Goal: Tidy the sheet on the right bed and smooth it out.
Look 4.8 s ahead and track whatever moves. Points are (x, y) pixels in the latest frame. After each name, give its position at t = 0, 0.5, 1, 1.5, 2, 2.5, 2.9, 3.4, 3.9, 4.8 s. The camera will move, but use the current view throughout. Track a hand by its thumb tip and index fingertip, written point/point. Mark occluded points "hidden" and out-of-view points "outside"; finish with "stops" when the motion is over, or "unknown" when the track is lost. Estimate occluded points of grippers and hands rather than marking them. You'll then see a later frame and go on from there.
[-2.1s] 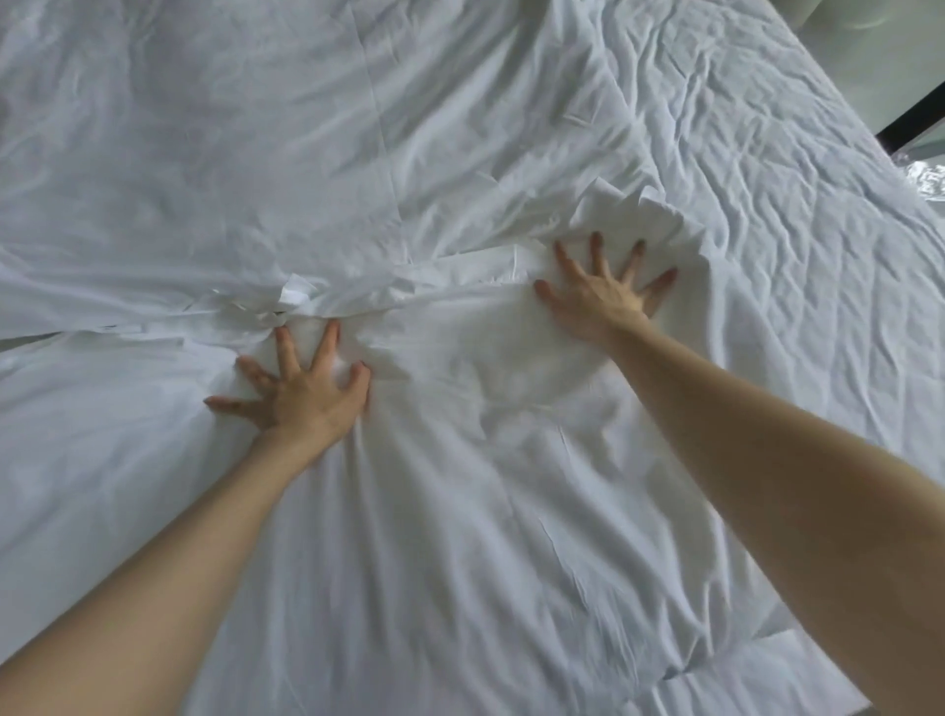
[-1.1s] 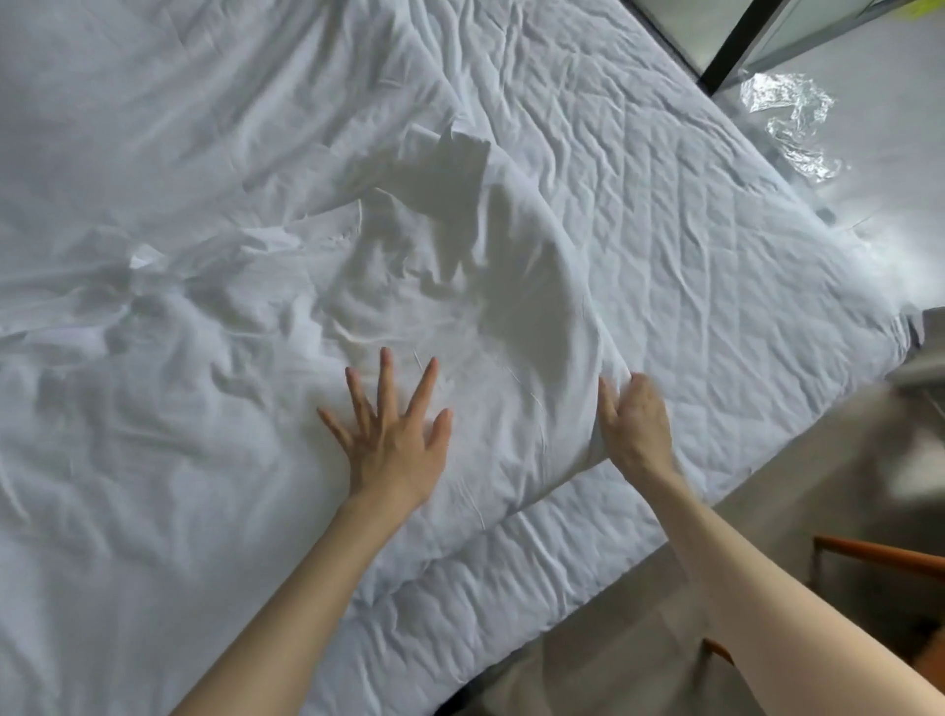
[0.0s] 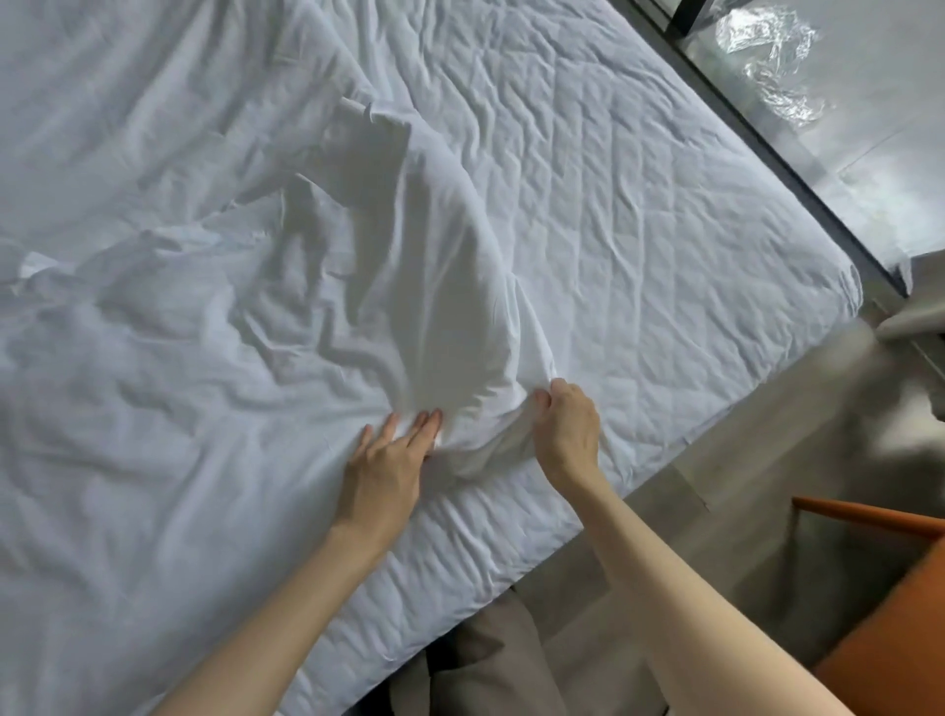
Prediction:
white duvet: (170, 281) (135, 268) (174, 282) (155, 284) (166, 295) (167, 276) stops
left hand: (410, 454)/(431, 418) (408, 479)/(401, 405) (449, 424)/(430, 371) (288, 449)/(261, 401) (19, 601)/outside outside outside unknown
right hand: (551, 390)/(547, 411) (614, 355)/(586, 376) (474, 409)/(469, 353) (432, 429)/(431, 370) (171, 569)/(170, 512) outside outside unknown

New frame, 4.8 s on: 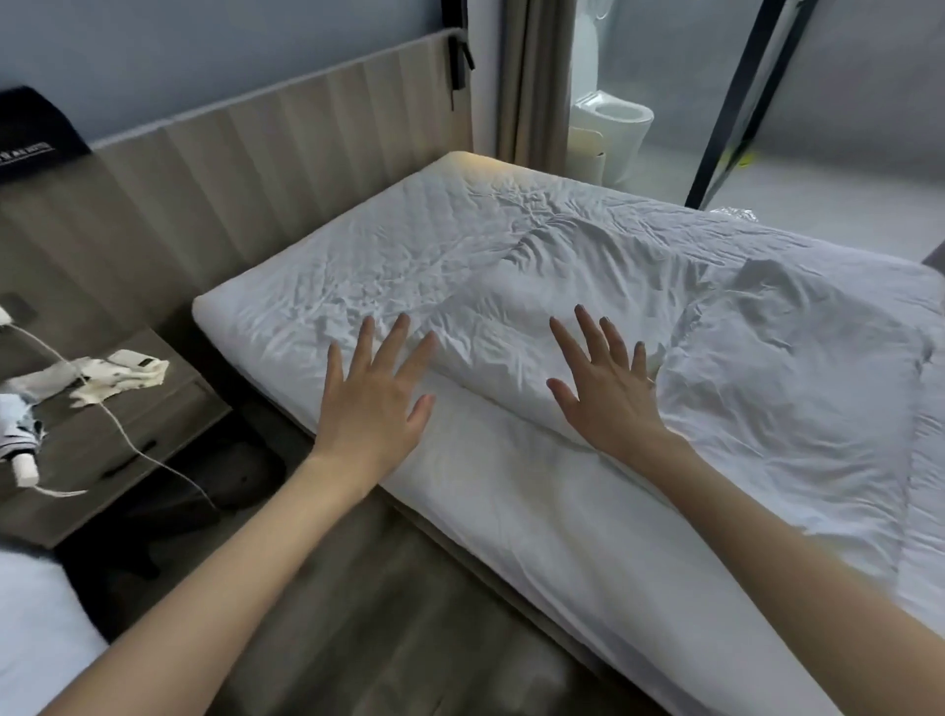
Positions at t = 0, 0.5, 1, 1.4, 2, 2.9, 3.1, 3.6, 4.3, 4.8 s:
white duvet: (679, 347) (679, 347) (679, 347) (679, 347) (640, 347) (634, 332) (632, 333) (610, 272) (614, 319) (616, 325)
left hand: (432, 383)/(427, 319) (467, 261)/(477, 225) (515, 249)/(525, 225) (556, 268)/(564, 251) (583, 313)/(586, 302) (550, 301)/(557, 293) (547, 300)/(552, 291) (524, 242)/(526, 231) (541, 295)/(544, 288) (521, 312)/(528, 301)
right hand: (552, 376)/(557, 315) (561, 304)/(584, 274) (599, 303)/(627, 291) (632, 307)/(662, 307) (628, 332)/(666, 338) (598, 306)/(637, 296) (607, 310)/(643, 303) (566, 217)/(581, 210) (581, 299)/(616, 296) (574, 342)/(593, 334)

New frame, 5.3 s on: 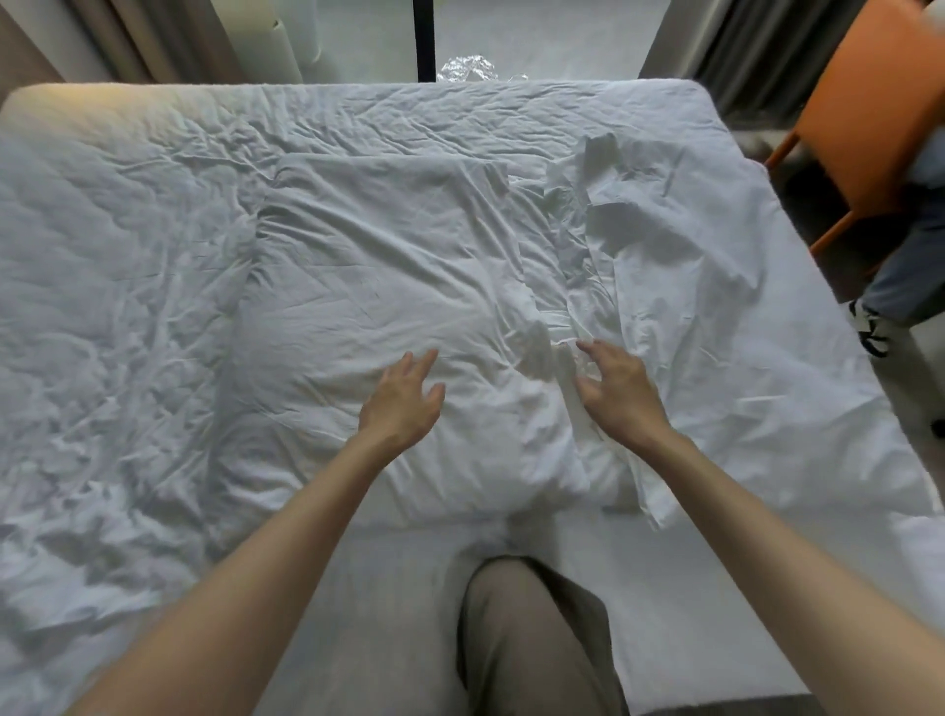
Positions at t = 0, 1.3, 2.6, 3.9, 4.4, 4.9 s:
white duvet: (561, 340) (578, 319) (553, 321) (543, 333) (537, 335) (533, 337)
left hand: (441, 381)/(432, 344) (591, 289)/(579, 298) (626, 331)/(575, 302) (593, 341)/(548, 313) (584, 330)/(592, 344) (555, 327)/(544, 315)
right hand: (576, 373)/(578, 340) (685, 304)/(684, 283) (653, 338)/(648, 318) (634, 344)/(619, 306) (641, 335)/(621, 299) (613, 320)/(594, 292)

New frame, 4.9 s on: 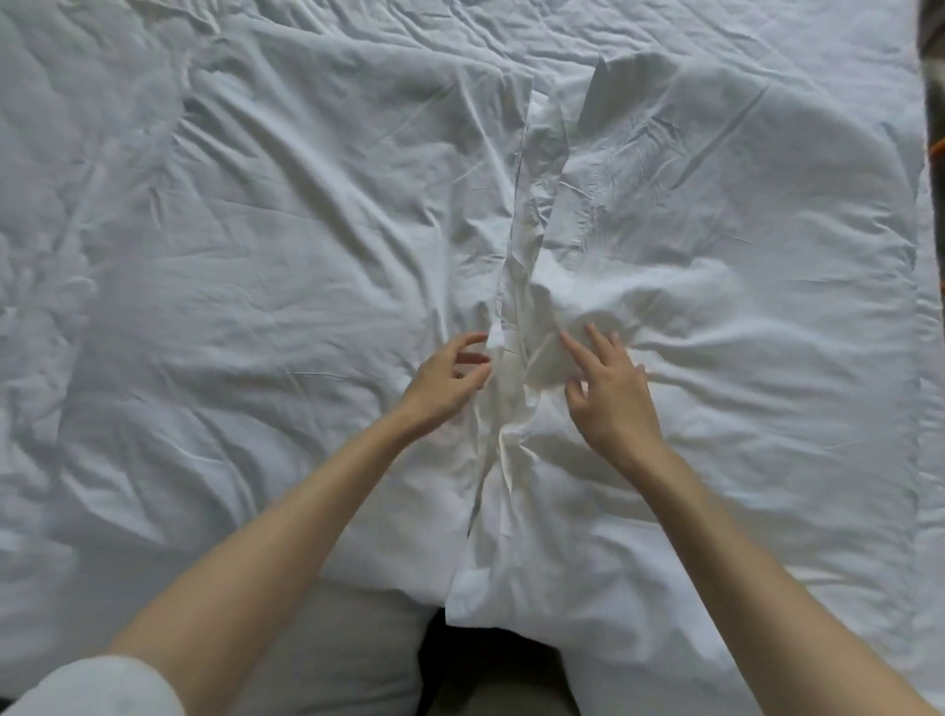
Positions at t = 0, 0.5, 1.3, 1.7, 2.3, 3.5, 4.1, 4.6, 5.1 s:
white duvet: (502, 340) (502, 340) (454, 327) (437, 337) (518, 345) (629, 399) (684, 362) (648, 376) (648, 370)
left hand: (490, 365)/(488, 338) (159, 298)/(121, 269) (159, 276)/(123, 277) (160, 244)/(112, 230) (326, 274)/(299, 240) (857, 378)/(891, 347) (865, 228)/(871, 160) (776, 346)/(781, 297) (820, 357)/(817, 308)
right hand: (574, 376)/(564, 325) (310, 331)/(353, 275) (331, 342)/(376, 294) (293, 238)/(314, 191) (286, 168)/(311, 168) (927, 341)/(944, 366) outside (943, 399)/outside outside

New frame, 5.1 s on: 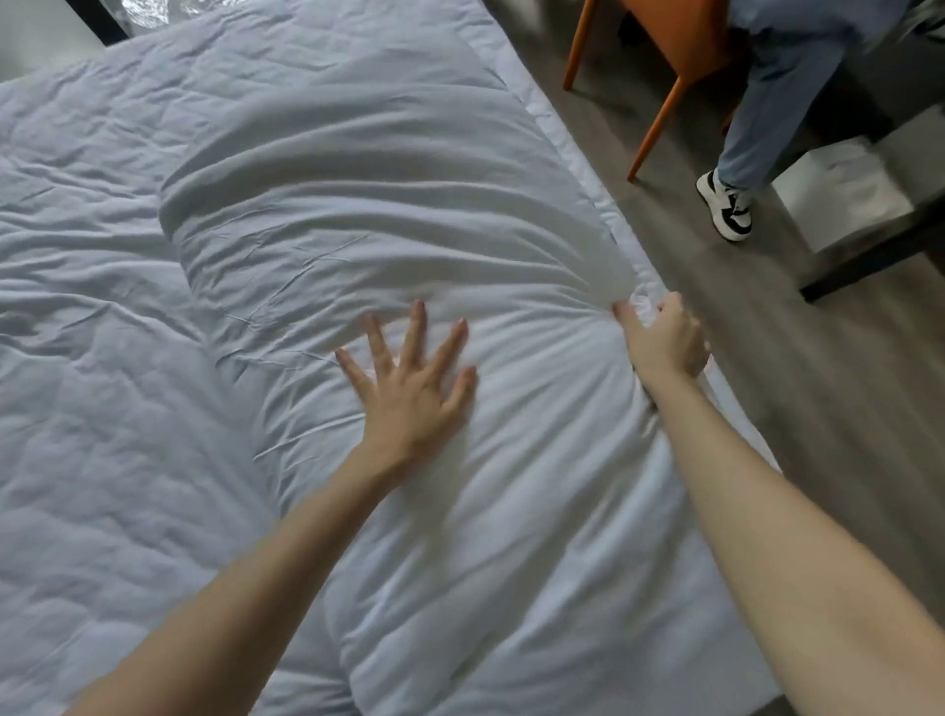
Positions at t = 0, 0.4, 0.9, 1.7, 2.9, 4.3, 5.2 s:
white duvet: (458, 376) (446, 369) (441, 362) (435, 392) outside outside outside
left hand: (474, 366)/(464, 314) (404, 376)/(384, 331) (301, 367)/(225, 380) (230, 398)/(241, 421) outside unknown
right hand: (623, 298)/(652, 310) (521, 307)/(572, 253) (544, 280)/(597, 275) (538, 294)/(583, 300) outside unknown

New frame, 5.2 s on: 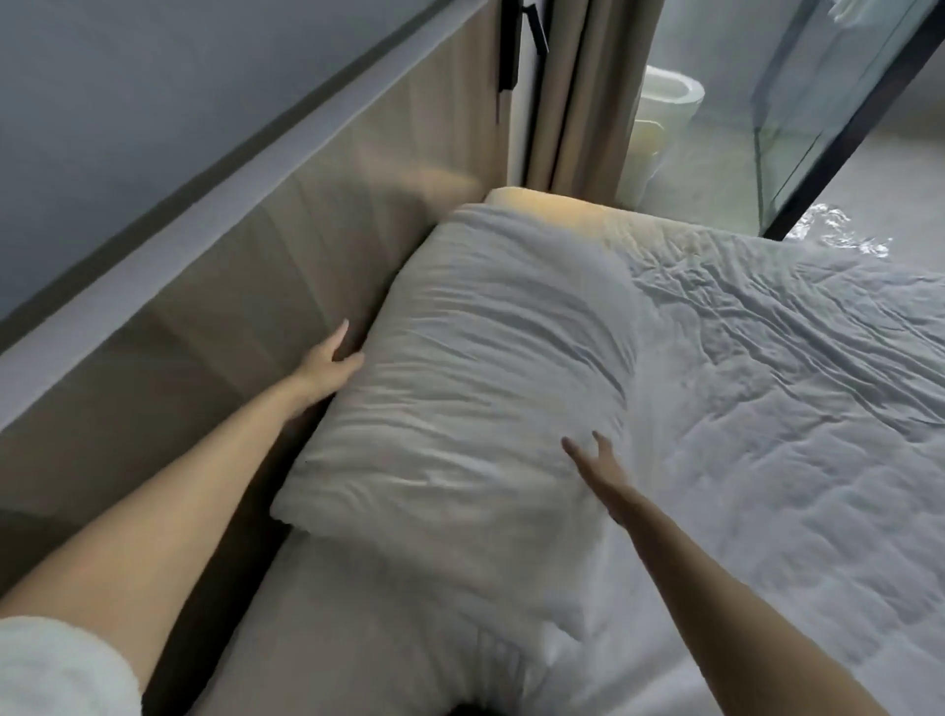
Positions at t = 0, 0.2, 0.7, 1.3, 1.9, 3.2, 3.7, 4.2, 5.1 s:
white duvet: (480, 399) (481, 391) (480, 393) (472, 406) (461, 405) (471, 418) (465, 436) (461, 458) (470, 444)
left hand: (367, 354)/(345, 318) (354, 465)/(340, 424) (349, 524)/(281, 469) (374, 538)/(331, 522) (318, 509)/(314, 508) (306, 488)/(301, 510) (271, 562)/(290, 560) (262, 554)/(264, 552) (406, 455)/(403, 420)
right hand: (563, 440)/(596, 430) (529, 476)/(590, 444) (556, 462)/(571, 467) (539, 496)/(520, 498) (546, 475)/(529, 480) (475, 632)/(486, 559) (554, 651)/(531, 638) (539, 635)/(522, 635) (553, 506)/(566, 460)

